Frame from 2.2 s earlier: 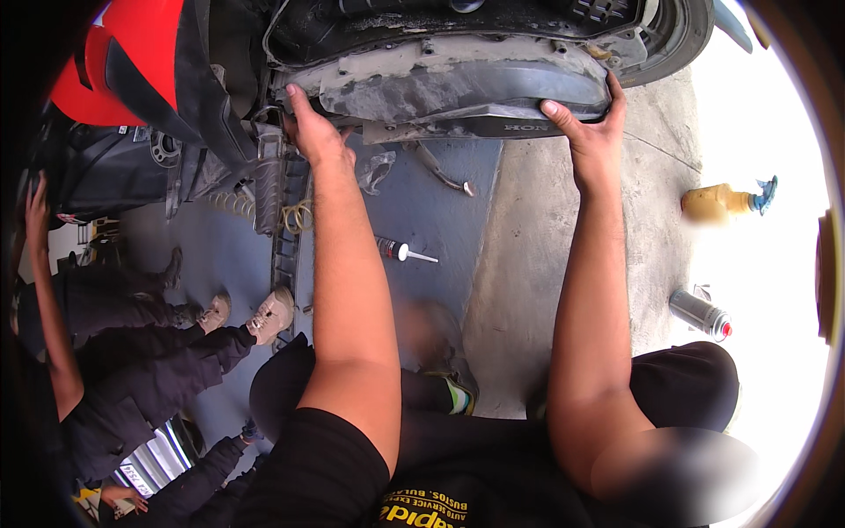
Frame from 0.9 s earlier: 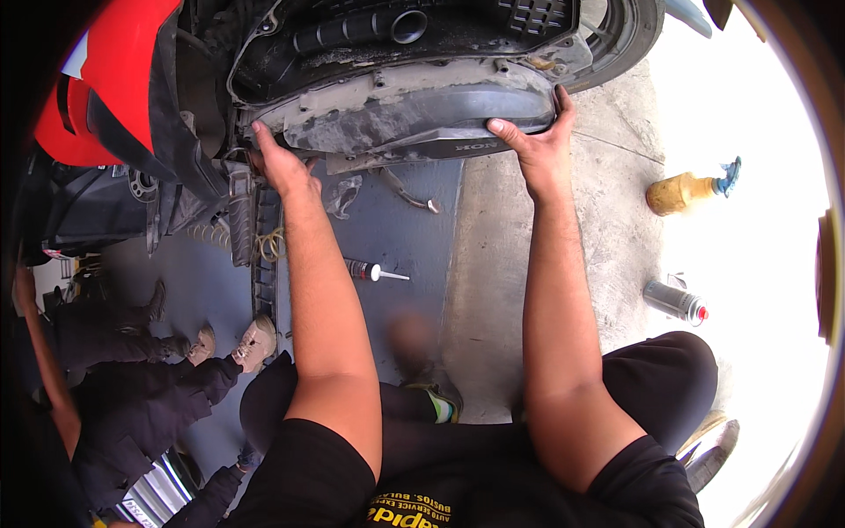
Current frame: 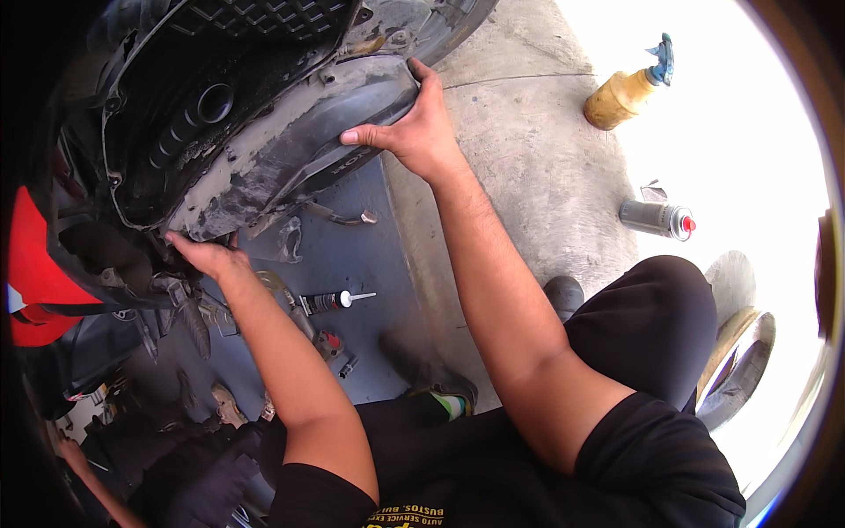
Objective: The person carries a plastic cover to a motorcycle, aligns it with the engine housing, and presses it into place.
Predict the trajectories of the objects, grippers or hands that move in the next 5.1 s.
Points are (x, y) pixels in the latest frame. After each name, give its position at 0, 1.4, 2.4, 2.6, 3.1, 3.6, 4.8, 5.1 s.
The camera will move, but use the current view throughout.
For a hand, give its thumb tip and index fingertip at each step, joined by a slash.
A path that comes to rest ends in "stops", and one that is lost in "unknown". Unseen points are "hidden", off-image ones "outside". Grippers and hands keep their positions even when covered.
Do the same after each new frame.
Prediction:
gray and black Honda transmission cover: (301, 143) (260, 184) (288, 158) (295, 154) (292, 151) (289, 147) stops
left hand: (165, 235)/(179, 219) (145, 272)/(161, 238) (159, 253)/(175, 220) (160, 248)/(177, 218) (159, 250)/(177, 231) (158, 248)/(176, 227) (154, 242)/(174, 228) (155, 240)/(172, 228)
right hand: (344, 142)/(418, 61) (379, 127)/(355, 117) (410, 94)/(384, 90) (415, 94)/(390, 88) (416, 83)/(393, 75) (415, 78)/(384, 73) (340, 92)/(418, 77) (335, 98)/(420, 74)

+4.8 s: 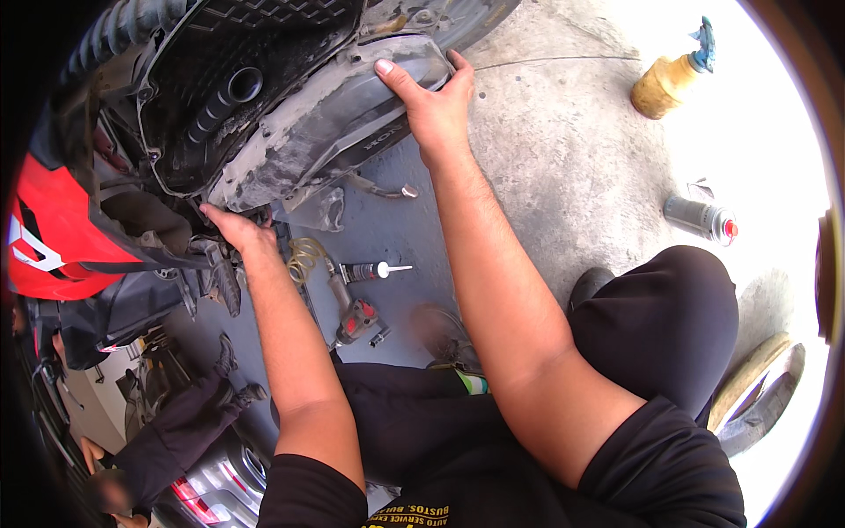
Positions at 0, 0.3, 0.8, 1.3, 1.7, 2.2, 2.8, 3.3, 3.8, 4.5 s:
gray and black Honda transmission cover: (330, 121) (328, 119) (334, 123) (327, 124) (326, 128) (322, 143) (329, 132) (337, 124) (332, 129) (333, 134)
left hand: (200, 205)/(221, 193) (201, 204)/(219, 194) (204, 202)/(223, 187) (205, 202)/(224, 190) (207, 198)/(228, 189) (221, 197)/(235, 194) (237, 176)/(254, 176) (241, 174)/(271, 176) (235, 178)/(266, 179) (230, 183)/(250, 185)
right hand: (373, 69)/(456, 56) (369, 75)/(458, 52) (377, 69)/(444, 58) (373, 84)/(434, 59) (380, 72)/(462, 66) (386, 71)/(443, 73) (408, 42)/(423, 54) (428, 35)/(432, 53) (419, 45)/(430, 67) (402, 52)/(421, 71)

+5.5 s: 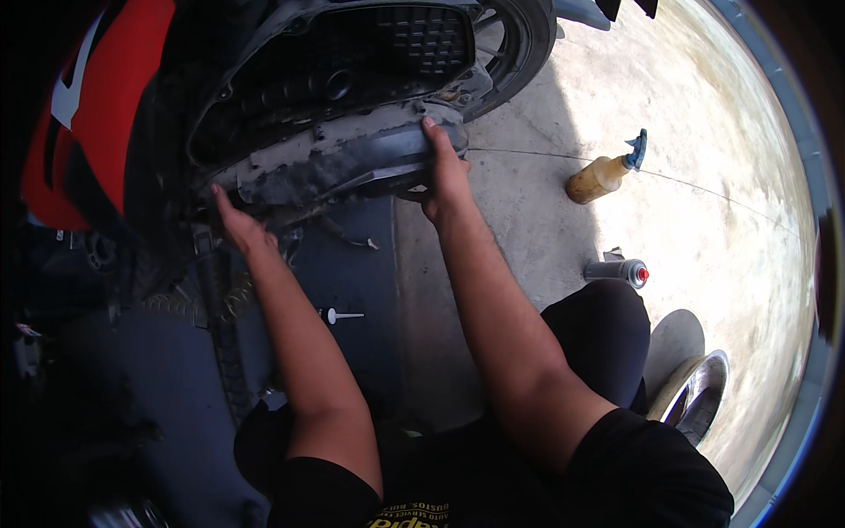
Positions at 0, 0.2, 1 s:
right hand: (424, 123)/(442, 153) (423, 121)/(442, 152) (432, 114)/(421, 131)

